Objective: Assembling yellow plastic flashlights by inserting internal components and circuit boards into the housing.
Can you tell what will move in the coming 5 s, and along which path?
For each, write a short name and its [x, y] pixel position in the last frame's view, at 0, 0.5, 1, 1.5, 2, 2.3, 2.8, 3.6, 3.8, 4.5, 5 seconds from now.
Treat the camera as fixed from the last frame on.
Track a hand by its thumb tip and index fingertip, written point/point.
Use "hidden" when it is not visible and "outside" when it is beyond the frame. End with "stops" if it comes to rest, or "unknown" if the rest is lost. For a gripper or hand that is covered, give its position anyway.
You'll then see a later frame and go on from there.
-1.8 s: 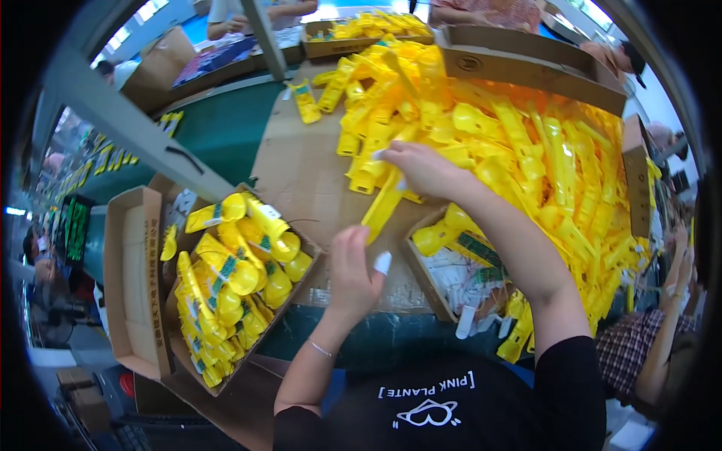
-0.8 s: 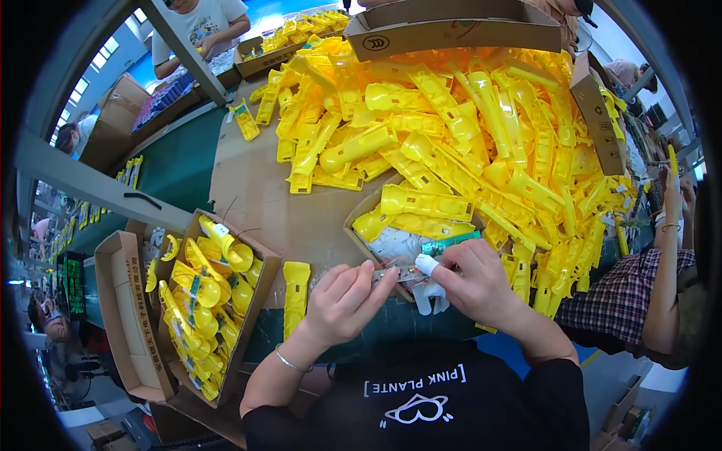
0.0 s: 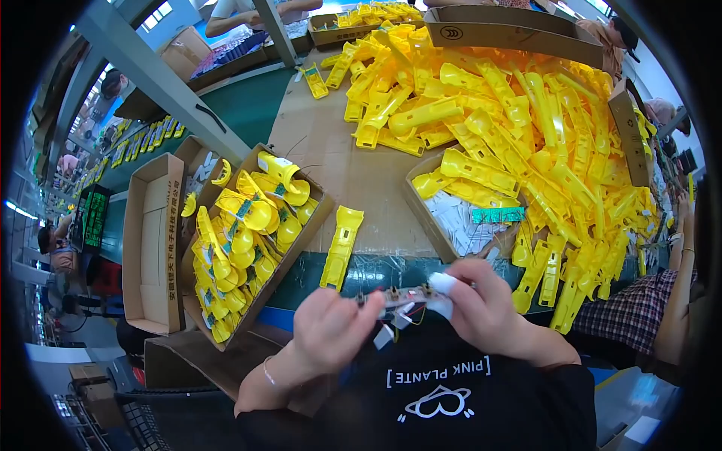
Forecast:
green circuit board strip with wires: [404, 297] [392, 245] [390, 237] [399, 232] [409, 250] [401, 255] [393, 247] [388, 223] stops
green circuit board strip with wires: [498, 214] [498, 214] [498, 214] [498, 214] [498, 214] [498, 214] [498, 214] [498, 214] [509, 217] [451, 253] [442, 281]
left hand: [361, 313]/[377, 302] [374, 249]/[374, 243] [377, 252]/[378, 244] [399, 257]/[412, 237] [385, 275]/[399, 261] [382, 280]/[388, 261] [379, 269]/[381, 253] [389, 244]/[388, 227] [431, 236]/[433, 216] [410, 273]/[434, 247] [447, 302]/[449, 279]
right hand: [443, 298]/[439, 288] [432, 266]/[429, 258] [401, 255]/[402, 245] [436, 259]/[436, 246] [440, 265]/[432, 257] [443, 266]/[436, 260] [418, 265]/[415, 255] [447, 249]/[443, 231] [512, 226]/[508, 216] [472, 254]/[475, 242] [462, 279]/[465, 271]

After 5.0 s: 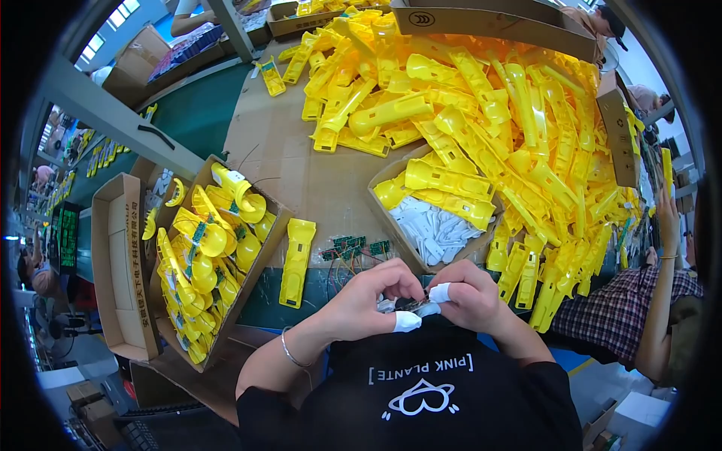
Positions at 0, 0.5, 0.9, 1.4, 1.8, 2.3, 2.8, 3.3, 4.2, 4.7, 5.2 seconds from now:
yellow flashlight housing: [297, 263] [297, 263] [297, 263] [297, 263] [297, 263] [301, 244] [306, 261] [334, 241] [357, 248] [361, 228] [349, 215]
green circuit board strip with wires: [411, 304] [402, 302] [381, 310] [375, 257] [361, 257] [379, 252] [379, 252] hidden hidden hidden hidden
white plastic switch slider: hidden hidden hidden hidden hidden hidden hidden [423, 260] [408, 291] [466, 208] [387, 246]
left hand: [416, 327]/[418, 301] [400, 313]/[396, 293] [352, 336]/[374, 315] [361, 257]/[362, 248] [348, 266]/[356, 258] [311, 266]/[307, 252] [305, 272]/[301, 255] [331, 259]/[331, 235] [385, 326]/[390, 294] [357, 273]/[341, 227] [376, 268]/[339, 214]
right hand: [433, 298]/[435, 292] [426, 296]/[414, 292] [426, 314]/[418, 310] [399, 258]/[394, 248] [377, 262]/[377, 253] [442, 234]/[435, 225] [420, 224]/[416, 218] [422, 267]/[417, 260] [412, 297]/[410, 292] [459, 222]/[452, 219] [394, 241]/[391, 225]

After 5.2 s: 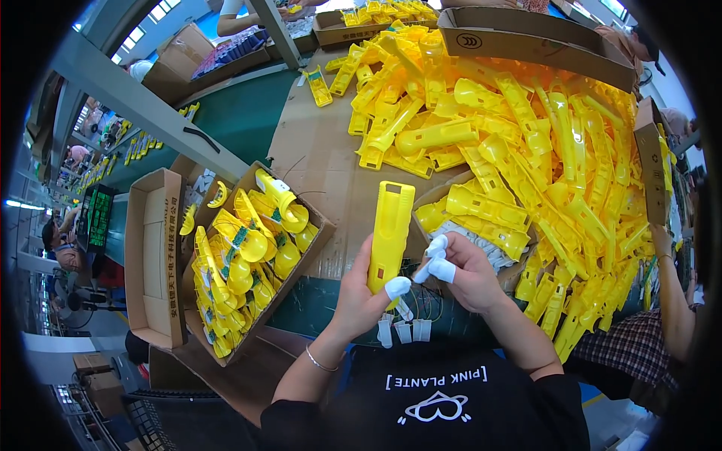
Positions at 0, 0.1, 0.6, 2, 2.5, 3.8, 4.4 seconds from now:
yellow flashlight housing: [389, 237] [391, 239] [366, 248] [352, 262] [338, 250] [363, 246] [369, 245]
white plastic switch slider: [423, 269] [415, 262] [390, 274] [362, 280] [349, 274] [346, 279] [355, 281]
small green wired circuit board: hidden hidden hidden [393, 267] [389, 273] [368, 284] [374, 283]
left hand: [410, 289]/[380, 233] [409, 287]/[382, 236] [401, 290]/[358, 237] [366, 286]/[362, 251] [353, 280]/[353, 244] [343, 273]/[368, 252] [359, 276]/[376, 255]
right hand: [431, 265]/[428, 250] [421, 264]/[421, 252] [400, 284]/[402, 272] [409, 276]/[409, 266] [401, 272]/[402, 264] [391, 291]/[383, 279] [393, 294]/[388, 280]

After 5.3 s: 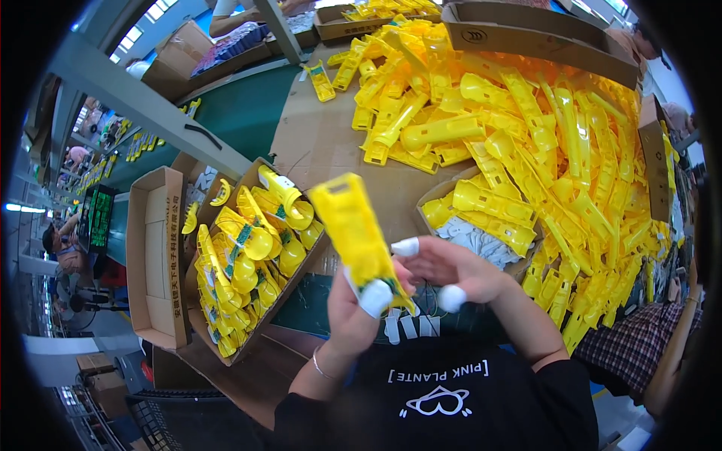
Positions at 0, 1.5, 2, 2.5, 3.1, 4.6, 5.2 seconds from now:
yellow flashlight housing: [359, 239] [402, 249] [419, 274] [422, 282] [335, 221] [275, 200] [275, 200]
white plastic switch slider: [351, 282] [390, 288] [398, 296] [399, 309] [337, 243] hidden hidden
small green wired circuit board: [380, 286] [404, 287] [409, 308] [412, 317] [348, 250] [282, 209] [282, 209]
yellow flashlight housing: [493, 203] [493, 203] [493, 203] [493, 203] hidden [413, 257] [394, 248]
left hand: [380, 283]/[383, 252] [412, 292]/[394, 247] [419, 313]/[415, 260] [419, 330]/[422, 275] [285, 243]/[260, 197] [411, 281]/[405, 250] [412, 283]/[395, 239]
right hand: [429, 306]/[397, 261] [426, 263]/[425, 238] [435, 243]/[432, 210] [446, 275]/[434, 238] [336, 171]/[321, 156] [479, 252]/[470, 242] [468, 251]/[471, 244]

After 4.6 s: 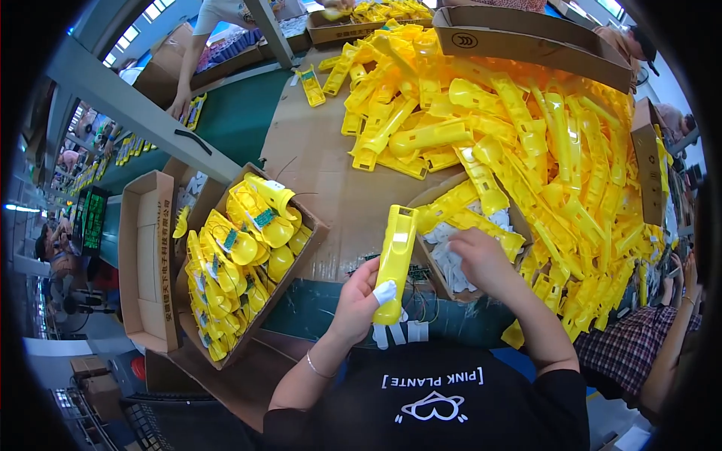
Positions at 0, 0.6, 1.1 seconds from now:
yellow flashlight housing: [395, 264] [376, 255] [381, 254]
white plastic switch slider: hidden [447, 245] [404, 275]
left hand: [393, 288]/[387, 257] [393, 290]/[376, 245] [405, 290]/[374, 239]
right hand: [463, 257]/[453, 246] [450, 256]/[453, 249] [409, 279]/[410, 270]

